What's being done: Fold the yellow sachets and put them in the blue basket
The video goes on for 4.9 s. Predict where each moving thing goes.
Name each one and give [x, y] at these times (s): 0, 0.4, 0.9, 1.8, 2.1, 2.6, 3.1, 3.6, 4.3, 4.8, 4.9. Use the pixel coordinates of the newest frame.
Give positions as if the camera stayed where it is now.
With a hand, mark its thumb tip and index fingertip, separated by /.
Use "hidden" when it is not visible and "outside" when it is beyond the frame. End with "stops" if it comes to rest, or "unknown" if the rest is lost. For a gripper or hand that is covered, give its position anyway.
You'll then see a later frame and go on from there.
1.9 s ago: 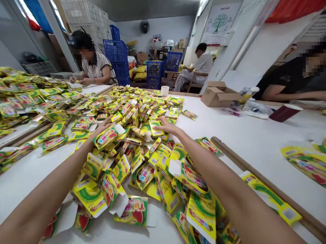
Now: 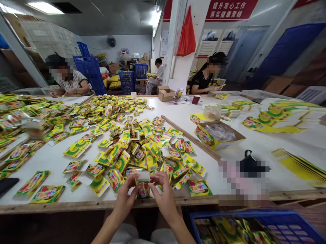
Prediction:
yellow sachet: [144, 186] [143, 185] [143, 187] [205, 204] hidden hidden hidden hidden hidden hidden hidden
yellow sachet: [167, 169] [167, 169] [167, 169] [167, 169] [167, 171] [146, 183] [143, 182] [142, 183] [141, 186] hidden hidden
left hand: [140, 184]/[140, 176] [140, 179]/[143, 175] [141, 179]/[143, 176] [151, 181]/[155, 172] [167, 179]/[162, 166] [142, 190]/[141, 181] [139, 184]/[140, 172] [139, 179]/[141, 176] [139, 183]/[142, 179] [157, 178]/[155, 171] [157, 179]/[154, 170]
right hand: [151, 182]/[151, 174] [148, 177]/[145, 175] [146, 179]/[144, 178] [203, 190]/[200, 187] [184, 192]/[182, 189] [152, 181]/[155, 172] [150, 176]/[145, 176] [146, 177]/[142, 175] [146, 180]/[143, 180] [215, 196]/[214, 195] [187, 193]/[184, 193]

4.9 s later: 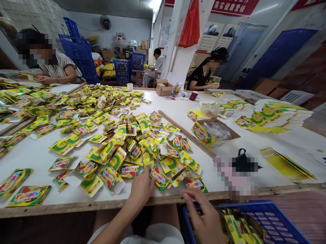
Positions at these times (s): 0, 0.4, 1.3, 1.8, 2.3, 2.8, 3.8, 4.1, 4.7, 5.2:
yellow sachet: [159, 178] [150, 177] [156, 172] [141, 184] [140, 184] [140, 186] [140, 187] [188, 198] hidden hidden
yellow sachet: [129, 171] [129, 171] [129, 171] [129, 171] [129, 171] [129, 171] [129, 171] [129, 171] [129, 172] [145, 184]
left hand: [154, 177]/[151, 168] [146, 178]/[149, 172] [148, 180]/[144, 168] [138, 178]/[134, 171] [135, 179]/[136, 172] [139, 178]/[140, 176] [136, 184]/[140, 183] [116, 183]/[124, 175] [126, 187]/[132, 183] [142, 186]/[142, 174]
right hand: [188, 195]/[184, 195] [153, 181]/[152, 169] [153, 176]/[159, 164] [148, 182]/[146, 174] [147, 175]/[144, 169] [145, 178]/[142, 176] [144, 183]/[141, 182] [191, 191]/[186, 187] [134, 183]/[128, 179] [156, 183]/[153, 178]

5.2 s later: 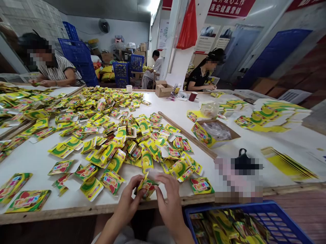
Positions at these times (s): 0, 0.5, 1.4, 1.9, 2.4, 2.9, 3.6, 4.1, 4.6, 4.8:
yellow sachet: [112, 181] [112, 181] [112, 181] [112, 181] [110, 181] [139, 190] [142, 188] [142, 189] hidden hidden
yellow sachet: [117, 161] [117, 161] [117, 161] [117, 161] [117, 161] [117, 161] [117, 161] [117, 161] [117, 164] [134, 179]
left hand: [143, 188]/[143, 177] [141, 182]/[138, 176] [140, 174]/[141, 173] [130, 182]/[135, 175] [115, 183]/[122, 179] [137, 185]/[139, 181] [141, 178]/[143, 176] [140, 182]/[144, 179] [124, 168]/[121, 161] [134, 177]/[132, 171]
right hand: [157, 185]/[154, 180] [149, 178]/[146, 176] [144, 171]/[143, 174] [158, 179]/[155, 180] [181, 191]/[179, 192] [146, 184]/[143, 178] [146, 177]/[143, 177] [148, 180]/[144, 180] [205, 196]/[202, 193] [165, 187]/[163, 183]

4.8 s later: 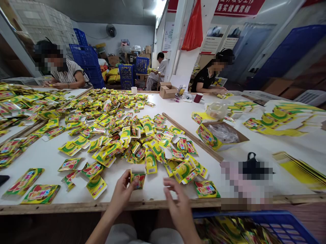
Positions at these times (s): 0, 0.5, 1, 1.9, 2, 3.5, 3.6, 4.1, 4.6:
yellow sachet: [138, 178] [140, 187] [137, 188] [231, 219] hidden hidden hidden hidden hidden
yellow sachet: [151, 163] [151, 163] [151, 163] [150, 163] [151, 164] [149, 177] [150, 180] [145, 181] [143, 185]
left hand: [137, 177]/[136, 171] [138, 179]/[138, 174] [136, 177]/[137, 176] [150, 172]/[147, 165] [149, 172]/[146, 164] [145, 196]/[144, 184] [142, 192]/[141, 181] [142, 184]/[145, 178] [141, 190]/[141, 179]
right hand: [168, 188]/[166, 184] [147, 177]/[144, 178] [142, 178]/[140, 177] [230, 203]/[230, 201] [211, 200]/[209, 198] [146, 185]/[143, 178] [150, 182]/[146, 175] [148, 180]/[145, 176] [147, 186]/[146, 179]

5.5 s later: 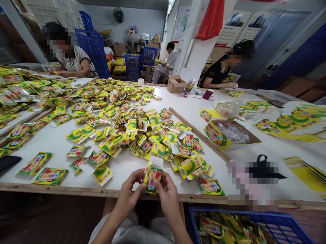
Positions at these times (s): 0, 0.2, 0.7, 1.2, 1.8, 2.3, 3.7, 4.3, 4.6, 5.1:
yellow sachet: [153, 176] [152, 175] [151, 175] [148, 176] [148, 180] [148, 180] hidden hidden hidden hidden
yellow sachet: [99, 159] [99, 159] [99, 159] [99, 159] [99, 159] [99, 159] [99, 163] [147, 176] [144, 180] [145, 179]
left hand: [144, 183]/[145, 171] [142, 180]/[144, 170] [145, 180]/[145, 171] [144, 182]/[144, 171] [145, 175]/[147, 171] [147, 170]/[149, 169] [96, 165]/[87, 159] [142, 173]/[140, 162] [144, 175]/[147, 169] [144, 171]/[146, 169]
right hand: [155, 179]/[155, 172] [155, 175]/[155, 171] [152, 175]/[153, 172] [149, 178]/[150, 173] [152, 172]/[150, 170] [152, 170]/[150, 168] [195, 190]/[194, 184] [152, 178]/[156, 171] [150, 178]/[149, 168] [150, 170]/[148, 166]

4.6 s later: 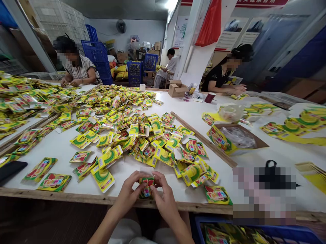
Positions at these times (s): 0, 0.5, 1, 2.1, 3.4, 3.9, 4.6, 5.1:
yellow sachet: [110, 157] [110, 157] [110, 157] [110, 156] [147, 186] [147, 187] hidden hidden
yellow sachet: hidden hidden hidden hidden [144, 156] [144, 156] [149, 156] [163, 183]
left hand: [147, 182]/[150, 176] [146, 178]/[149, 175] [147, 178]/[148, 174] [113, 158]/[111, 152] [146, 178]/[149, 174] [145, 176]/[147, 175] [157, 162]/[152, 151] [149, 187]/[157, 183]
right hand: [152, 185]/[151, 174] [153, 177]/[151, 172] [154, 177]/[149, 177] [227, 206]/[224, 203] [152, 179]/[148, 176] [151, 174]/[149, 175] unknown

